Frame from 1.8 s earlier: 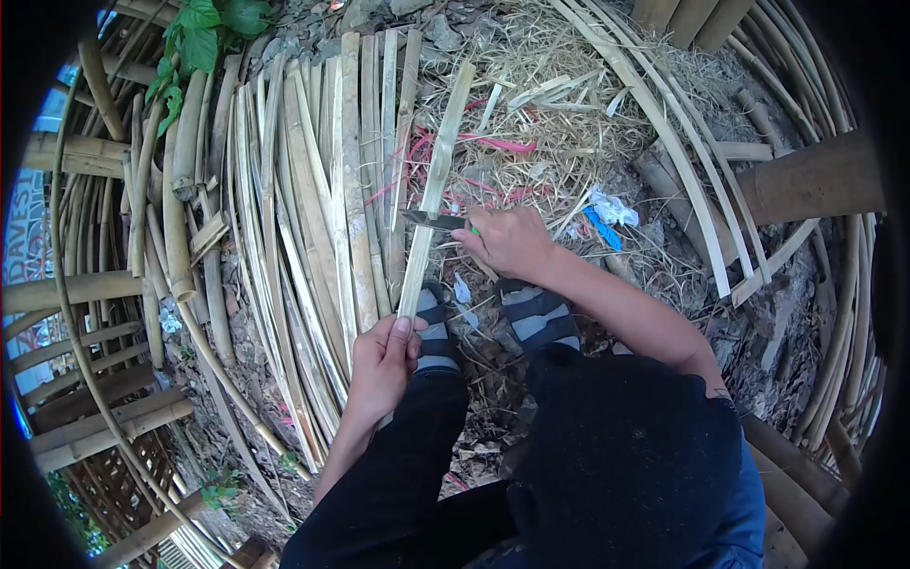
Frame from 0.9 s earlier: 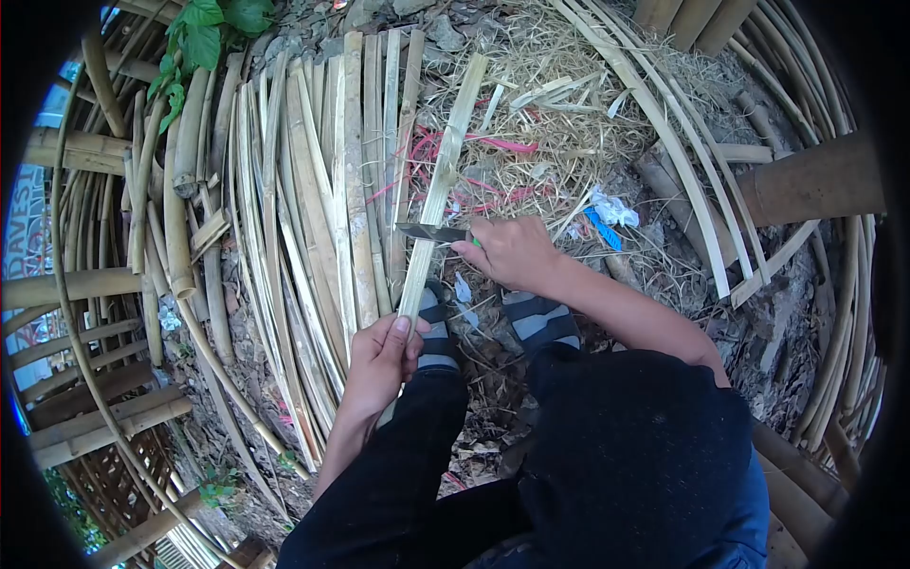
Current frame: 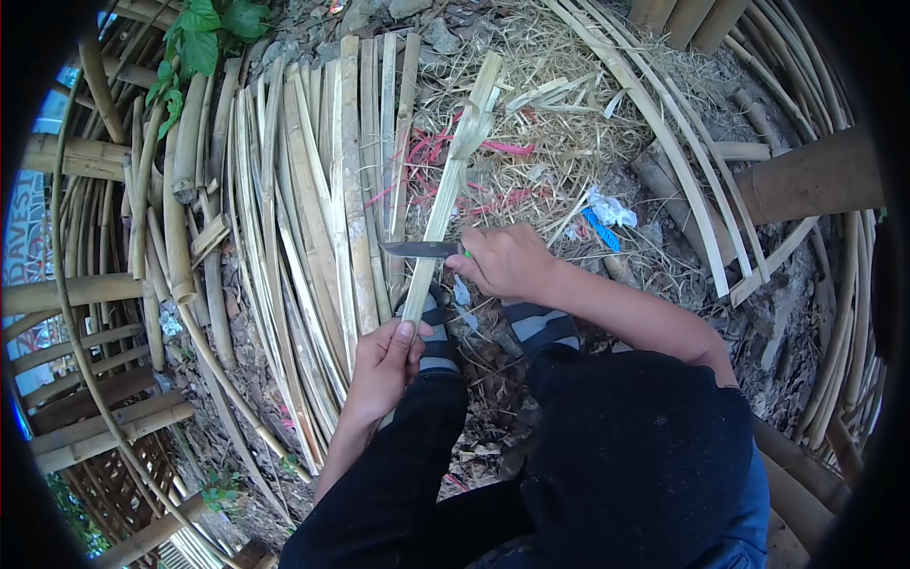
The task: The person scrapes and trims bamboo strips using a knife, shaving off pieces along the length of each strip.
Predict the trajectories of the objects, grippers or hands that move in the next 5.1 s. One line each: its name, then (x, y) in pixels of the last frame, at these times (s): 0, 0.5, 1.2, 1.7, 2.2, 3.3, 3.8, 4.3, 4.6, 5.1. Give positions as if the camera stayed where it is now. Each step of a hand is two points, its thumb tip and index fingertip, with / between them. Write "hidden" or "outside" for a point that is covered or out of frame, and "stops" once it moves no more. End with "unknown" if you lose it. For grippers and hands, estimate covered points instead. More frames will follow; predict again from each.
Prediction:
knife with green handle: (442, 249) (559, 79) (524, 218) (460, 275) (493, 194) (593, 91) (474, 229) (540, 135) (476, 206) (496, 184)
long pale bamboo strip: (439, 216) (451, 226) (450, 222) (466, 219) (457, 222) (490, 253) (474, 218) (449, 224) (450, 229) (452, 232)
left hand: (407, 321)/(428, 336) (409, 332)/(429, 348) (409, 332)/(429, 346) (416, 329)/(438, 346) (411, 332)/(430, 349) (412, 354)/(422, 380) (415, 340)/(420, 363) (402, 346)/(405, 368) stops
right hand: (448, 260)/(478, 248) (559, 94)/(575, 107) (519, 224)/(505, 243) (464, 290)/(485, 283) (497, 210)/(524, 209) (593, 109)/(613, 133) (483, 239)/(520, 231) (542, 150)/(566, 166) (476, 220)/(510, 215) (496, 199)/(533, 198)

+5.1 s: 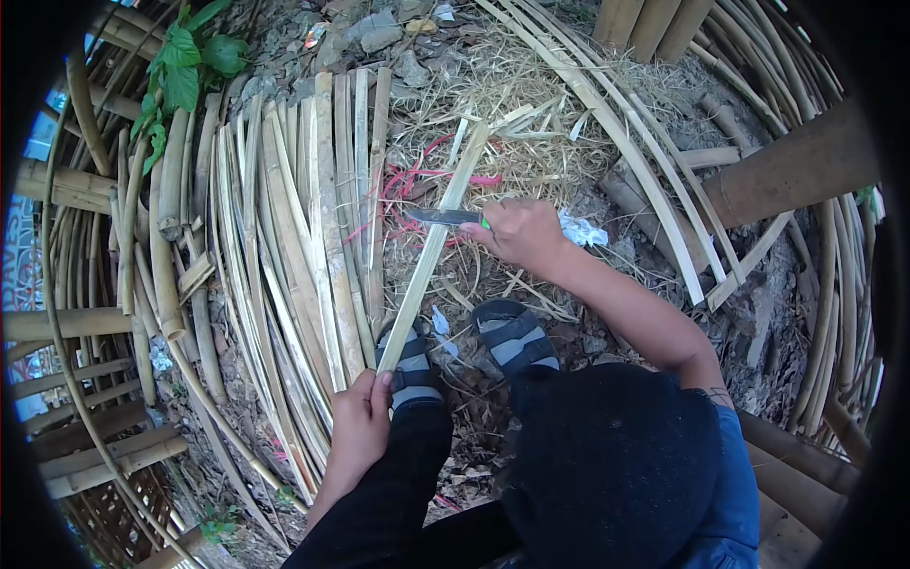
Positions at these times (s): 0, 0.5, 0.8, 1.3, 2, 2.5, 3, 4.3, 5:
knife with green handle: (464, 218) (506, 156) (462, 223) (508, 149) (515, 151) (564, 147) (616, 47) (751, 226) (714, 155)
long pale bamboo strip: (424, 267) (427, 273) (439, 274) (428, 283) (434, 279) (430, 271) (390, 325) (58, 302) (162, 256)
left hand: (385, 374)/(386, 398) (388, 379)/(389, 398) (393, 381)/(398, 404) (386, 389)/(393, 413) (388, 387)/(391, 408) (386, 379)/(389, 402) (331, 408)/(342, 435) unknown
right hand: (464, 232)/(500, 228) (510, 162)/(534, 172) (470, 228)/(501, 232) (517, 172)/(541, 185) (516, 167)/(548, 183) (556, 161)/(565, 195) (582, 52)/(566, 79) (773, 215)/(790, 179) (700, 185)/(714, 155)

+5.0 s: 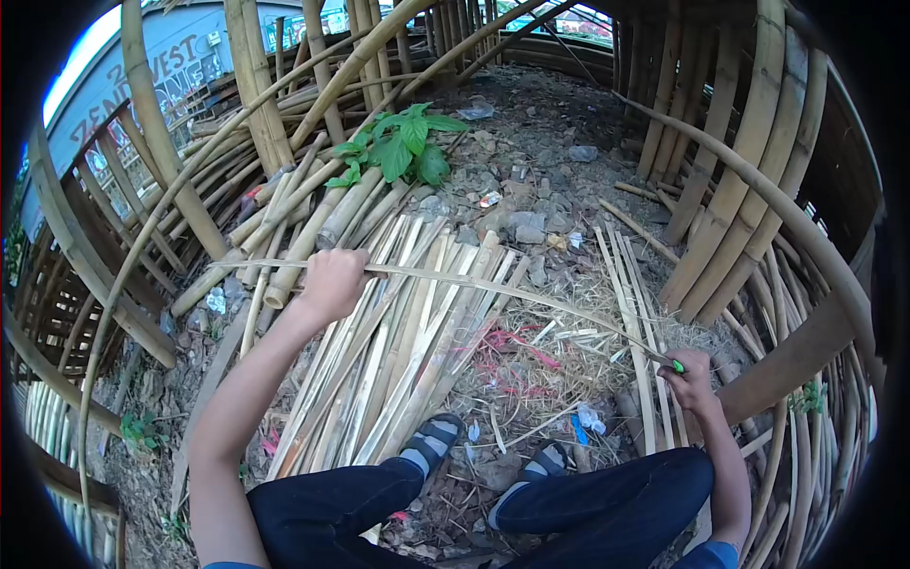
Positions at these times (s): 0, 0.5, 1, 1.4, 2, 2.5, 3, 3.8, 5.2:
knife with green handle: (667, 361) (665, 345) (632, 299) (527, 263) (454, 300) (457, 287) (492, 272) (551, 269) (553, 267)
long pale bamboo strip: (455, 279) (437, 357) (470, 311) (506, 251) (483, 243) (482, 234) (509, 210) (554, 225) (534, 248)
left hand: (369, 272)/(355, 269) (376, 361)/(363, 360) (422, 334)/(428, 358) (443, 305)/(451, 317) (446, 283)/(455, 296) (450, 277)/(456, 288) (454, 271)/(466, 297) (475, 308)/(472, 333) (453, 334)/(439, 359)
right hand: (656, 374)/(667, 361) (677, 346)/(671, 322) (604, 312)/(608, 319) (538, 279)/(549, 304) (454, 314)/(494, 305) (455, 300)/(507, 295) (486, 284)/(540, 284) (547, 279)/(596, 283) (551, 278)/(590, 280)

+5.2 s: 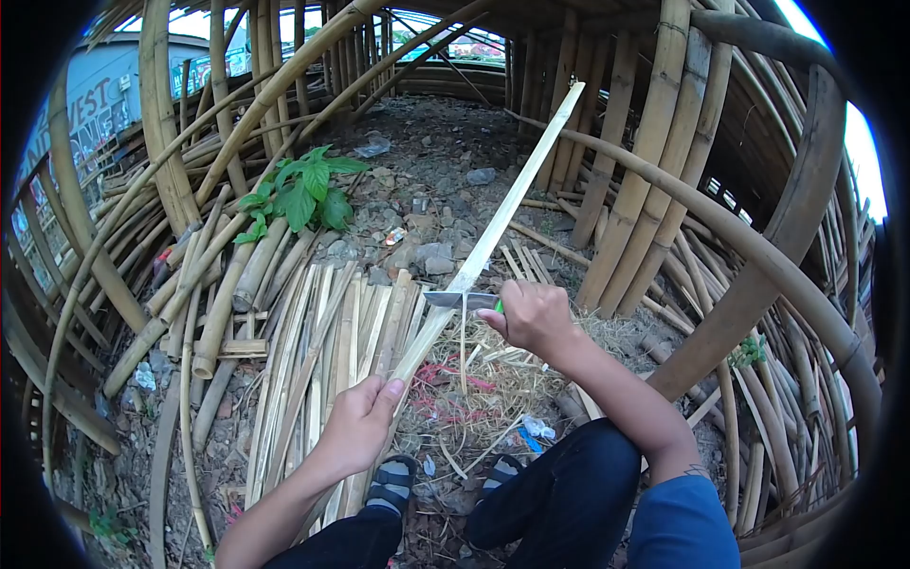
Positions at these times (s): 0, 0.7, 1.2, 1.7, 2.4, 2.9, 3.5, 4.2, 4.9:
knife with green handle: (478, 302) (548, 263) (478, 279) (444, 301) (414, 318) (401, 344) (394, 345) (395, 352) (510, 374)
long pale bamboo strip: (458, 287) (405, 324) (428, 334) (420, 334) (374, 306) (379, 306) (358, 314) (337, 319) (354, 408)
left hand: (397, 383)/(389, 409) (352, 411)/(348, 433) (380, 405)/(375, 437) (398, 378)/(404, 405) (362, 352)/(369, 371) (364, 351)/(370, 369) (356, 343)/(355, 360) (347, 336)/(341, 349) (351, 458)/(333, 466)
right hand: (478, 312)/(514, 306) (536, 264)/(532, 294) (459, 289)/(470, 315) (431, 311)/(412, 337) (433, 313)/(426, 363) (420, 336)/(422, 383) (414, 330)/(419, 387) (421, 331)/(413, 391) (504, 384)/(490, 382)

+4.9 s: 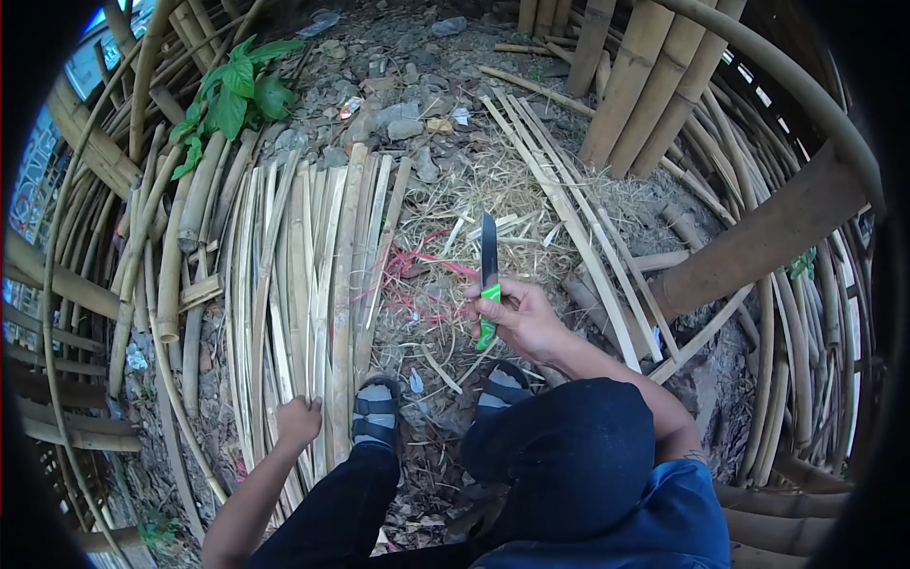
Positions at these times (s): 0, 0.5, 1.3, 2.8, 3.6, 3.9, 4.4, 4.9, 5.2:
knife with green handle: (489, 280) (519, 333) (535, 326) (308, 318) (377, 338) (375, 340) (378, 342) (365, 341) (371, 345)
short thick bamboo stick: hidden (566, 377) (566, 377) (492, 327) (397, 320) (396, 313) (395, 310) (408, 311) (376, 332)
left hand: (320, 397)/(305, 409) (519, 319)/(510, 319) (529, 307)/(515, 319) (299, 313)/(298, 317) (378, 340)/(375, 334) (377, 344)/(375, 338) (376, 343)/(374, 337) (361, 340)/(358, 339) (367, 345)/(364, 340)
right hand: (479, 299)/(461, 295) (507, 354)/(500, 355) (572, 343)/(581, 332) (491, 356)/(507, 331) (396, 353)/(408, 322) (393, 352)/(404, 320) (400, 352)/(415, 327) (404, 336)/(412, 329) (384, 353)/(398, 333)

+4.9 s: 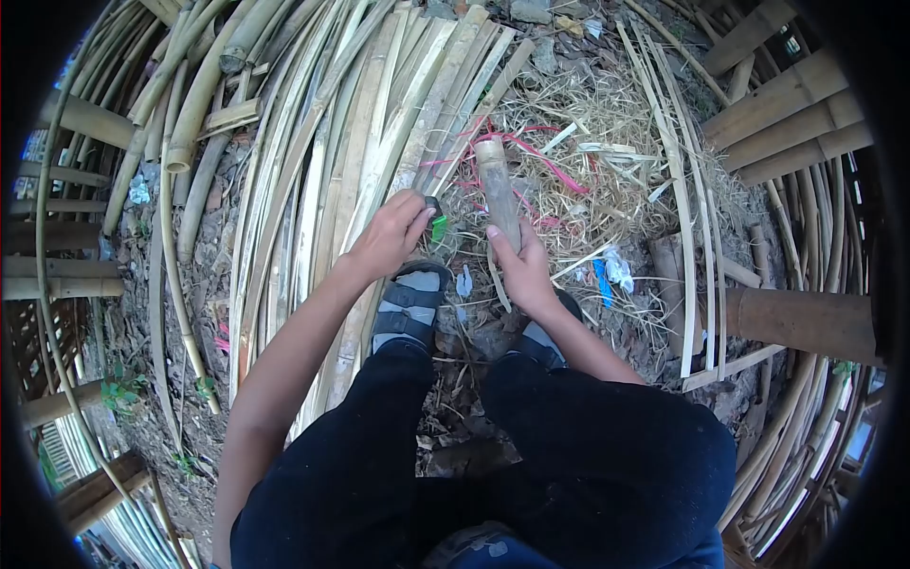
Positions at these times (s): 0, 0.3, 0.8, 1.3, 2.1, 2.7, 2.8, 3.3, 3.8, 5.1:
knife with green handle: (437, 218) (440, 225) (445, 228) (448, 227) (452, 226) (447, 220) (446, 217) (439, 198) (449, 222) (505, 258)
short thick bamboo stick: (499, 199) (458, 211) (478, 199) (468, 221) (469, 208) (478, 209) (468, 222) (530, 229) (522, 236) (522, 236)
left hand: (431, 215)/(427, 213) (436, 223)/(433, 216) (446, 223)/(443, 217) (455, 219)/(451, 215) (454, 219)/(457, 211) (442, 223)/(444, 213) (441, 222)/(442, 215) (407, 177)/(410, 183) (428, 199)/(432, 203) (386, 261)/(365, 250)
right hand: (489, 229)/(496, 222) (466, 242)/(487, 222) (483, 252)/(506, 225) (480, 258)/(506, 232) (482, 255)/(511, 235) (505, 243)/(521, 227) (478, 259)/(502, 245) (514, 245)/(540, 221) (463, 248)/(460, 260) (515, 262)/(500, 294)

